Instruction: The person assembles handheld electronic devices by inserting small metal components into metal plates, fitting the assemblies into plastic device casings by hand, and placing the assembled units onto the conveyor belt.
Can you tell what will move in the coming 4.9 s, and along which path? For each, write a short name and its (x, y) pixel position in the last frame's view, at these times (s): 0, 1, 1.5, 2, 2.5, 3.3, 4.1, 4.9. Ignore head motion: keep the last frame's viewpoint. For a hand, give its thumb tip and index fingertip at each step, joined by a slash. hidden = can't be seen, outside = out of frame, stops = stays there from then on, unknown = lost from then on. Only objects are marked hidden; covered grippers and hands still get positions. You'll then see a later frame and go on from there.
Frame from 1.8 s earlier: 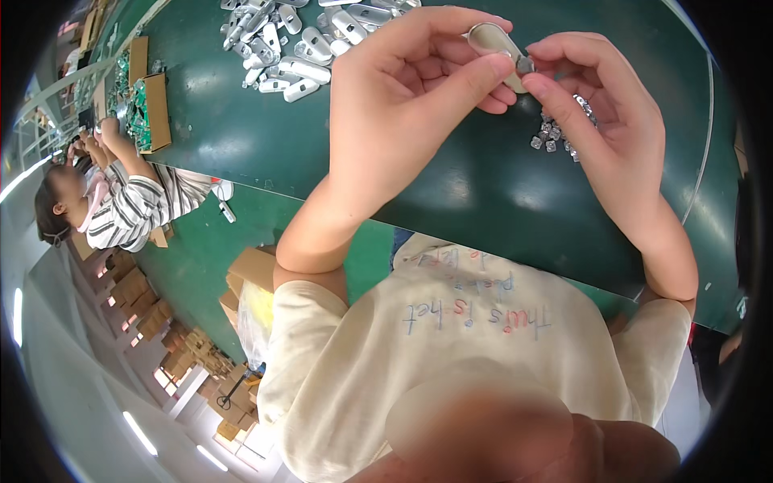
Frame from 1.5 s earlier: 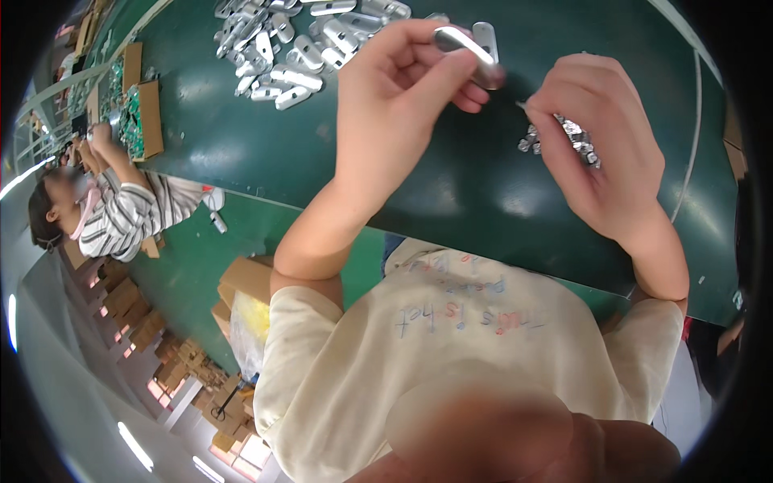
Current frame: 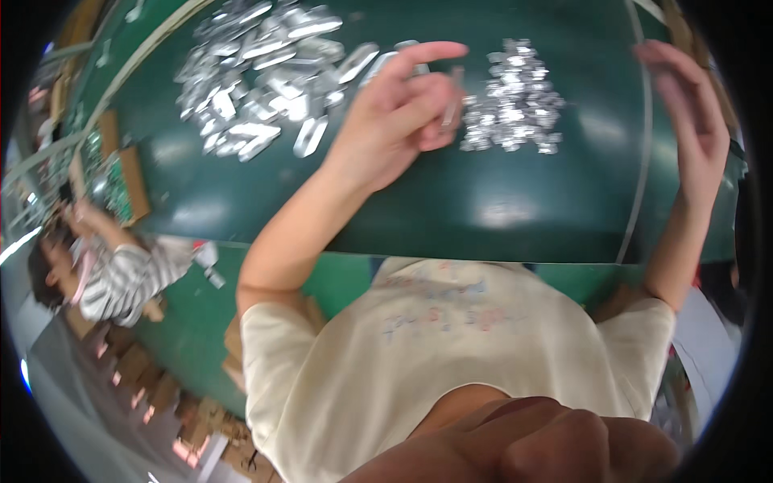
oblong silver metal plate: (452, 99) (431, 58) (453, 78) (454, 87) (451, 96) (446, 76) (440, 67) (425, 71)
small square metal button: hidden hidden (507, 70) (470, 85) hidden hidden hidden hidden
left hand: (446, 89)/(462, 52) (422, 62)/(426, 42) (450, 95)/(444, 62) (455, 106)/(453, 69) (454, 108)/(452, 81) (451, 88)/(445, 66) (445, 83)/(439, 60) (429, 84)/(421, 61)
right hand: (671, 84)/(662, 46) (504, 76)/(502, 62) (514, 73)/(502, 55) (509, 109)/(483, 84) (503, 119)/(487, 99) outside outside outside

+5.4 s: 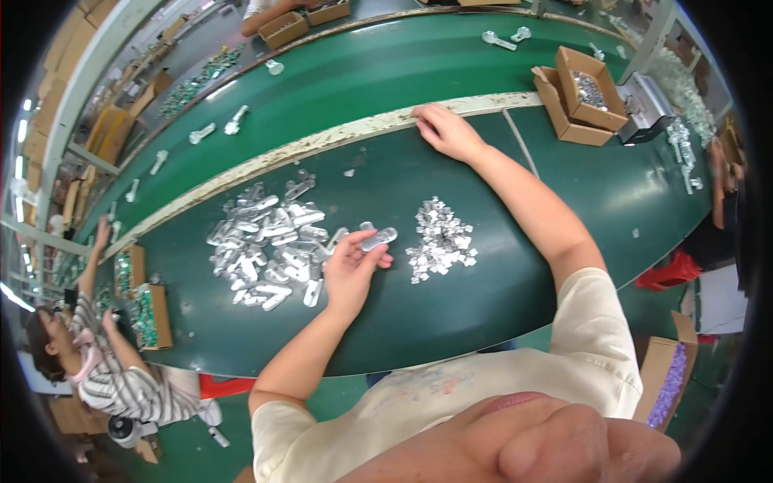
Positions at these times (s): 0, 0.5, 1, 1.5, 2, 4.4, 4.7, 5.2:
oblong silver metal plate: (377, 239) (381, 246) (390, 245) (391, 247) (380, 239) hidden hidden hidden
oblong silver metal plate: hidden hidden hidden hidden hidden (370, 238) (384, 234) (396, 236)
pale green plastic device casing: (498, 40) (498, 40) (475, 40) (474, 60) (471, 105) hidden hidden hidden
left hand: (382, 248)/(375, 232) (384, 253)/(378, 235) (396, 254)/(391, 236) (392, 257)/(385, 240) (382, 248)/(377, 229) (369, 237)/(359, 227) (378, 249)/(371, 234) (389, 235)/(387, 224)
right hand: (422, 125)/(418, 115) (416, 136)/(412, 125) (463, 53)/(472, 47) (446, 60)/(452, 49) (485, 94)/(461, 102) (378, 124)/(376, 126) (410, 204)/(408, 198) (425, 230)/(422, 221)

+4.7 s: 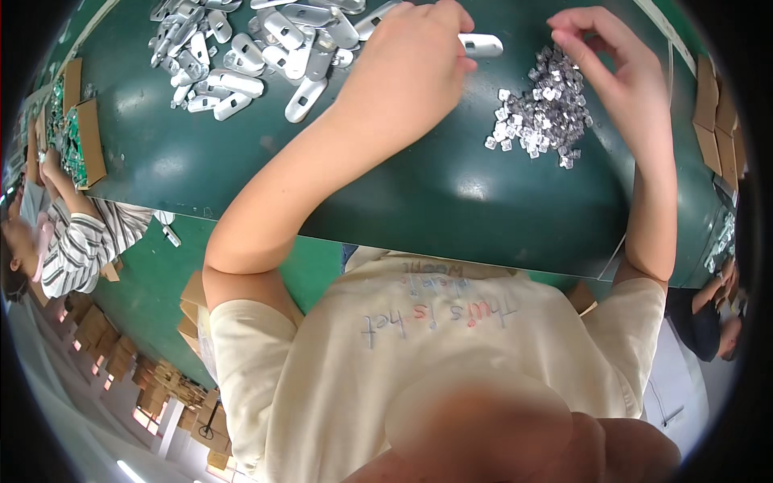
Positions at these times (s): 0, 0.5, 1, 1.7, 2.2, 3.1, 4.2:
oblong silver metal plate: (477, 46) (498, 61) (545, 61) (561, 104) (555, 91) (518, 67) hidden
small square metal button: hidden hidden (601, 75) (572, 108) hidden hidden hidden
left hand: (453, 63)/(453, 34) (488, 52)/(493, 35) (526, 62)/(518, 9) (545, 117)/(546, 71) (531, 106)/(538, 65) (511, 86)/(511, 58) (542, 127)/(548, 77)
right hand: (553, 36)/(551, 24) (550, 85)/(555, 71) (600, 89)/(591, 54) (588, 126)/(588, 90) (577, 114)/(574, 75) unknown

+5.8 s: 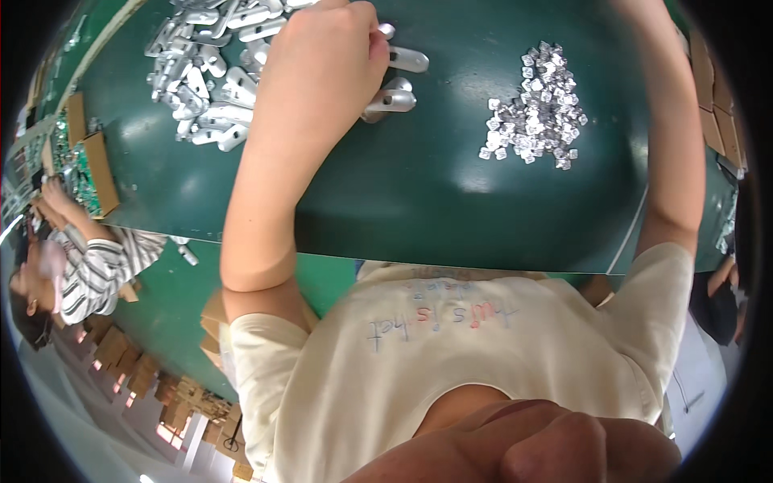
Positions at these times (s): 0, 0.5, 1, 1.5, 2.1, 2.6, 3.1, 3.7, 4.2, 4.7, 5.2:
oblong silver metal plate: (405, 59) (463, 30) (525, 74) (542, 91) (504, 50) (479, 42) hidden hidden hidden hidden hidden
oblong silver metal plate: hidden hidden hidden (405, 48) (405, 48) (405, 48) (405, 48) (405, 48) (401, 53) (398, 58) (497, 48)
pale green plastic device casing: hidden hidden hidden hidden hidden hidden (567, 100) (547, 99) outside hidden hidden
left hand: (382, 43)/(376, 27) (451, 15)/outside (523, 87)/(517, 54) (530, 111)/(532, 69) (495, 75)/(486, 36) (480, 69)/(473, 29) (519, 112)/(519, 61) (513, 91)/(514, 51) (460, 19)/outside (386, 59)/(388, 39) (473, 47)/(474, 34)
right hand: outside (543, 78)/(545, 65) (568, 98)/(565, 72) (559, 101)/(554, 66) unknown

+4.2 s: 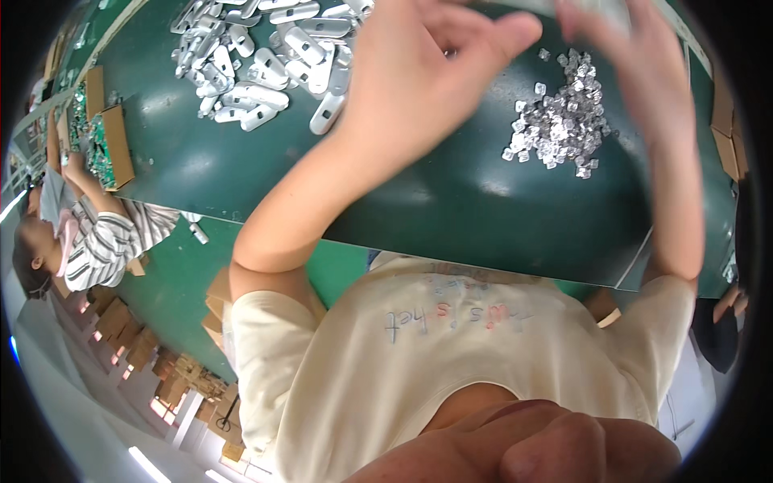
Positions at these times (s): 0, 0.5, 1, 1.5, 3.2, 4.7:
oblong silver metal plate: (454, 47) (450, 51) (554, 59) (538, 36) (547, 48) hidden
left hand: (517, 22)/outside (434, 50)/(438, 30) (526, 52)/(527, 40) (530, 37)/outside (512, 65)/(515, 36) (562, 111)/(570, 62)
right hand: (576, 22)/outside outside (573, 64)/(572, 46) (606, 87)/(589, 57) unknown

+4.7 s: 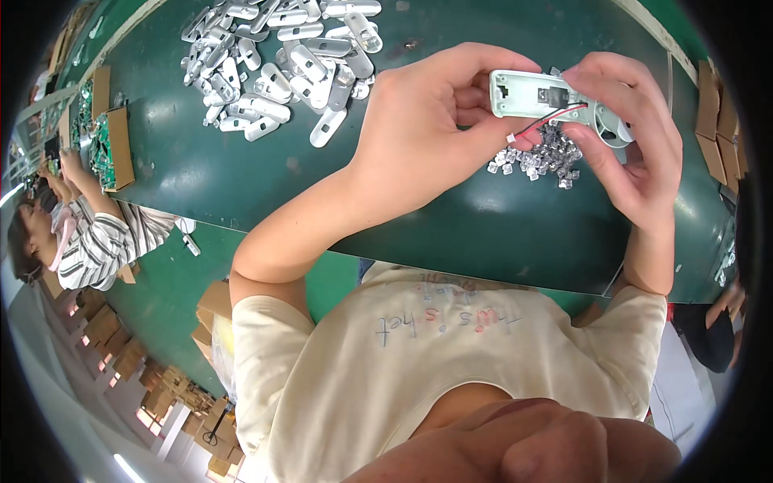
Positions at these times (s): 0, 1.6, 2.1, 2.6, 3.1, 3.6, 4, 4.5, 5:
oblong silver metal plate: hidden hidden hidden (501, 79) (504, 69) (513, 82) (537, 103) (526, 92) (500, 85)
small square metal button: hidden hidden hidden (550, 78) (557, 85) (553, 82) (544, 103) hidden hidden
left hand: (522, 116)/(528, 71) (410, 108)/(409, 88) (461, 64)/(470, 36) (484, 78)/(490, 61) (492, 78)/(508, 58) (497, 96)/(508, 60) (512, 116)/(521, 80) (513, 112)/(517, 68) (499, 105)/(497, 78)

